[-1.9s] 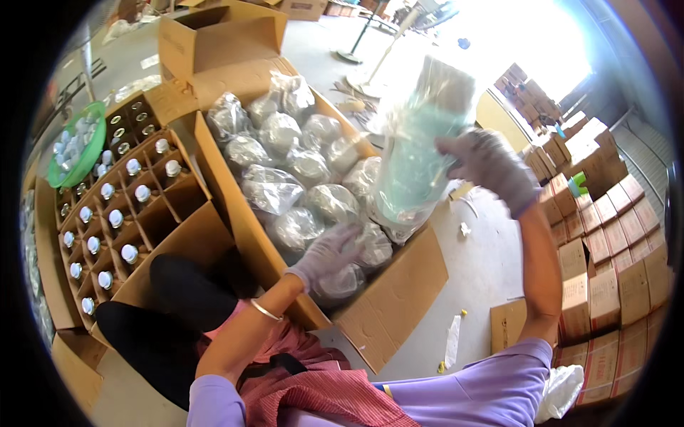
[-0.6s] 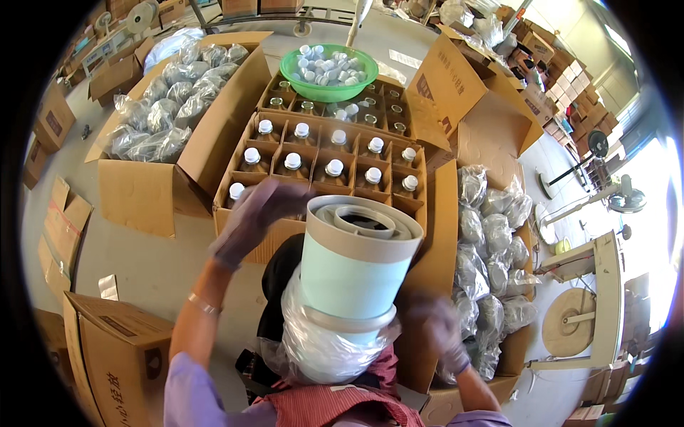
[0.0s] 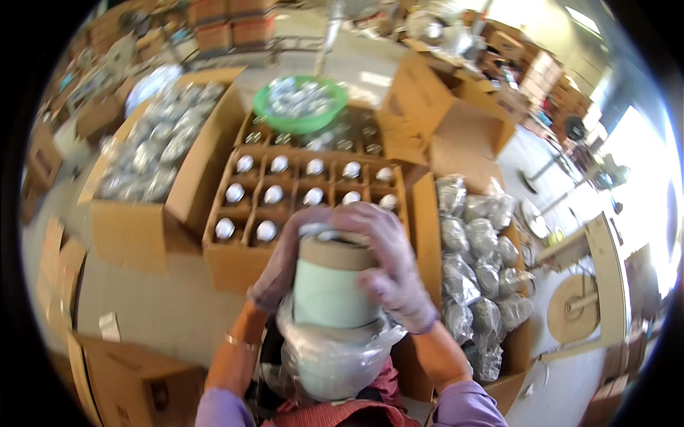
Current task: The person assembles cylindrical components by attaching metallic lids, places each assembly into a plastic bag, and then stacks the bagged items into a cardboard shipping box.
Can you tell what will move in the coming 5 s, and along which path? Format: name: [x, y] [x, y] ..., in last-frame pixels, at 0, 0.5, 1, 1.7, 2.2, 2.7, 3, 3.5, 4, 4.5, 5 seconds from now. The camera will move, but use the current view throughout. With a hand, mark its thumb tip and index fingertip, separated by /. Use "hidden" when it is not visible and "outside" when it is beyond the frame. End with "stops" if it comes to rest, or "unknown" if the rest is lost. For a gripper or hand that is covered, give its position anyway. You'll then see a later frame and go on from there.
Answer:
taupe round base lid: [338, 246] [340, 242] [348, 251] [319, 207] [294, 160] [295, 178] [262, 168] [246, 277] [274, 196] [341, 236] [338, 260]
silver glass flask liner: [352, 200] [352, 200] [352, 200] [352, 200] [352, 200] [359, 177] [355, 167] [335, 245] [328, 270] [340, 267] hidden
left hand: [301, 230]/[320, 217] [292, 235]/[319, 223] [257, 251]/[279, 213] [322, 170]/[320, 179] [287, 161]/[279, 155] [302, 190]/[332, 184] [314, 172]/[336, 164] [272, 273]/[287, 239] [260, 215]/[249, 196] [309, 231]/[324, 211] [294, 230]/[319, 256]
right hand: [352, 273]/[342, 225] [372, 252]/[350, 211] [416, 238]/[392, 216] [331, 222]/[319, 193] [351, 182]/[349, 181] [361, 191]/[355, 176] [374, 250]/[362, 209] [361, 270]/[336, 214] [321, 288]/[340, 255] [391, 218]/[378, 208] [359, 270]/[367, 246]

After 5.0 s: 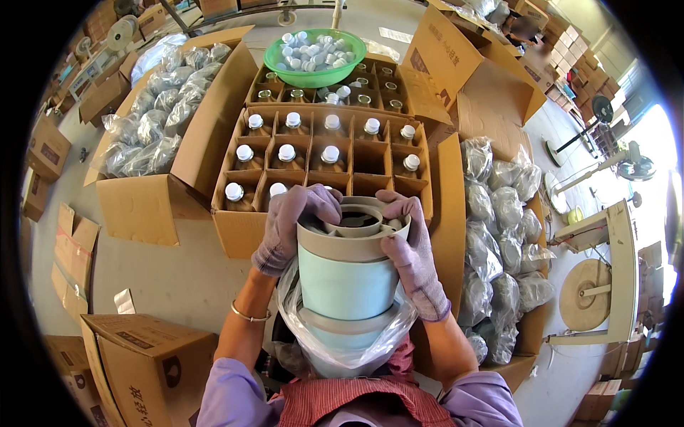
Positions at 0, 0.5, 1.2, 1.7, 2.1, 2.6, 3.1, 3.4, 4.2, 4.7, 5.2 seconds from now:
mint thermos shell: [347, 299] [348, 295] [349, 299] [356, 308] [354, 305] [348, 297] [354, 329] [330, 315] [343, 307] [360, 305] [345, 290]
taupe round base lid: [354, 227] [361, 220] [354, 225] [367, 240] [363, 234] [352, 216] [369, 270] [331, 253] [361, 228] [381, 232] [358, 222]
left hand: [302, 195]/[331, 224] [332, 200]/[343, 211] [314, 194]/[331, 201] [322, 213]/[336, 217] [335, 215]/[349, 217] [312, 181]/[339, 184] [370, 276]/[383, 253] [347, 249]/[318, 241] [356, 233]/[361, 226] [367, 240]/[373, 228] [272, 192]/[329, 198]
right hand: [377, 243]/[386, 213] [412, 201]/[374, 194] [398, 200]/[371, 222] [409, 212]/[385, 232] [402, 212]/[378, 225] [395, 185]/[368, 184] [378, 196]/[346, 200] [340, 179]/[319, 196] [393, 192]/[369, 210] [402, 177]/[353, 209] [413, 189]/[383, 201]

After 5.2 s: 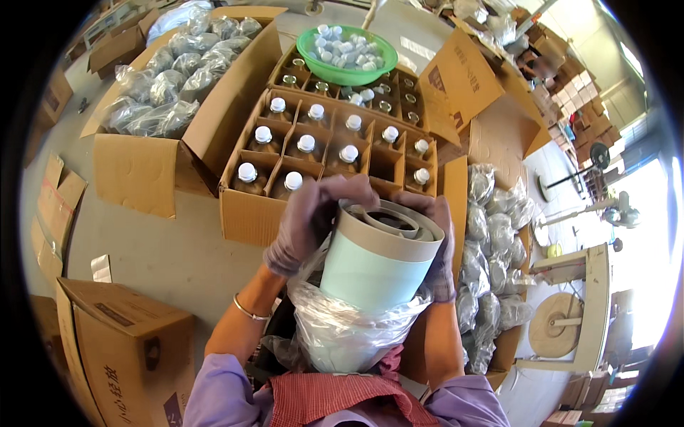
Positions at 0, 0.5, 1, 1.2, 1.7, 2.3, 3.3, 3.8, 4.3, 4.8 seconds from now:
mint thermos shell: [363, 290] [404, 324] [415, 372] [400, 385] [358, 317] [514, 388] [497, 358] stops
taupe round base lid: [390, 227] [480, 278] [476, 294] [436, 253] [287, 194] hidden hidden hidden hidden hidden
clear plastic bag: [351, 329] [375, 345] [441, 334] [424, 338] [350, 311] [511, 388] [496, 357] [501, 356] stops
pink thermos shell: hidden hidden hidden hidden hidden hidden hidden hidden [571, 283] [363, 279]
clear plastic bag: hidden hidden hidden hidden hidden hidden hidden hidden [569, 282] [379, 327]
left hand: [320, 184]/[369, 200] [375, 335]/[458, 255] [476, 259]/[478, 238] [446, 350]/[453, 314] [242, 219]/[251, 206] [483, 309]/[484, 292] [438, 329]/[455, 314] [435, 325]/[455, 312] [474, 244]/[473, 245] [391, 188]/[379, 174]
right hand: [440, 205]/[410, 211] [522, 274]/[490, 291] [483, 346]/[488, 290] [486, 264]/[471, 242] [369, 347]/[369, 335] [477, 400]/[481, 398] [488, 365]/[484, 367] [471, 327]/[474, 322] [560, 328]/[564, 316] [424, 262]/[422, 245]

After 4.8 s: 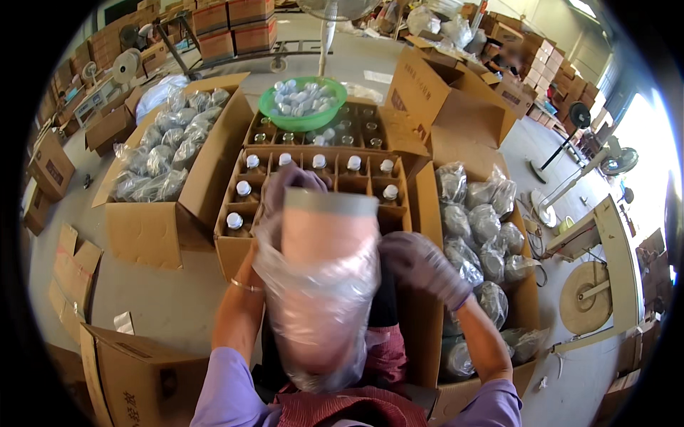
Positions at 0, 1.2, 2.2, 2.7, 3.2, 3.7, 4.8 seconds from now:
pink thermos shell: [323, 283] [333, 302] [335, 295] stops
gray round base lid: [331, 203] [334, 229] [324, 173] [362, 171] [344, 166] [253, 164] [278, 189]
clear plastic bag: [318, 310] [330, 324] stops
silver glass flask liner: [389, 196] [389, 196] hidden hidden [389, 178] [339, 154] [319, 248]
left hand: [320, 199]/[315, 192] [292, 206]/[305, 195] [309, 154]/[313, 141] [354, 189]/[349, 164] [336, 181]/[355, 178] [308, 174]/[322, 156] [261, 207]/[255, 184]
right hand: [390, 263]/[383, 248] [377, 234]/[361, 205] [340, 186]/[316, 178] [343, 192]/[339, 181] [398, 180]/[401, 161] [372, 187]/[382, 133] [340, 268]/[330, 243]

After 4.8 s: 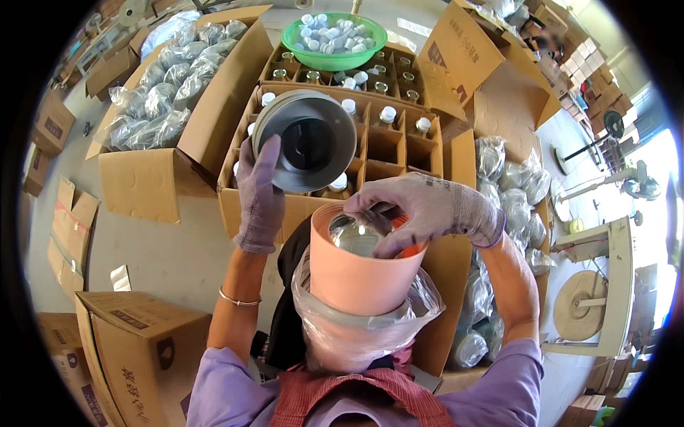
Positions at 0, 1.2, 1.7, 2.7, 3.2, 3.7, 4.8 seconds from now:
gray round base lid: [305, 141] [402, 130] [372, 216] [373, 208] [396, 214] [411, 217] [386, 204]
clear plastic bag: [361, 331] [361, 331] [361, 331] [361, 331] [361, 331] [361, 331] [374, 266]
left hand: [280, 162]/[275, 133] [387, 190]/[404, 145] [324, 202]/[354, 203] [336, 208]/[354, 198] [359, 214]/[372, 201] [383, 214]/[393, 198] [363, 276]/[367, 208]
right hand: [377, 256]/[364, 219] [381, 144]/[372, 116] [431, 230]/[397, 193] [435, 188]/[393, 188] [439, 161]/[394, 186] [443, 160]/[388, 180] [408, 168]/[400, 142]

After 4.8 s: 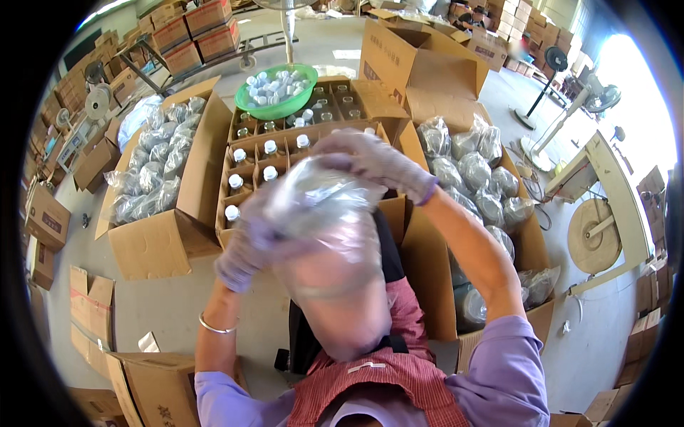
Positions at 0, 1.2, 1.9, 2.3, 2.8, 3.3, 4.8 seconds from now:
pink thermos shell: [337, 272] [529, 253] hidden hidden hidden hidden hidden
clear plastic bag: [329, 240] [531, 254] hidden hidden hidden hidden hidden
mint thermos shell: hidden hidden hidden hidden [483, 137] [338, 259] [334, 275]
clear plastic bag: hidden hidden hidden hidden [481, 135] [326, 237] [334, 297]
left hand: [317, 244]/[306, 198] [446, 257]/[451, 233] [444, 286]/[457, 263] [424, 267]/[432, 242] [363, 169]/[383, 168] [287, 192]/[308, 188] [286, 209]/[287, 177]
right hand: [331, 164]/[320, 149] [508, 263]/[505, 265] [499, 260]/[500, 269] [487, 285]/[485, 277] [508, 210]/[503, 202] [397, 178]/[392, 136] [381, 185]/[330, 166]

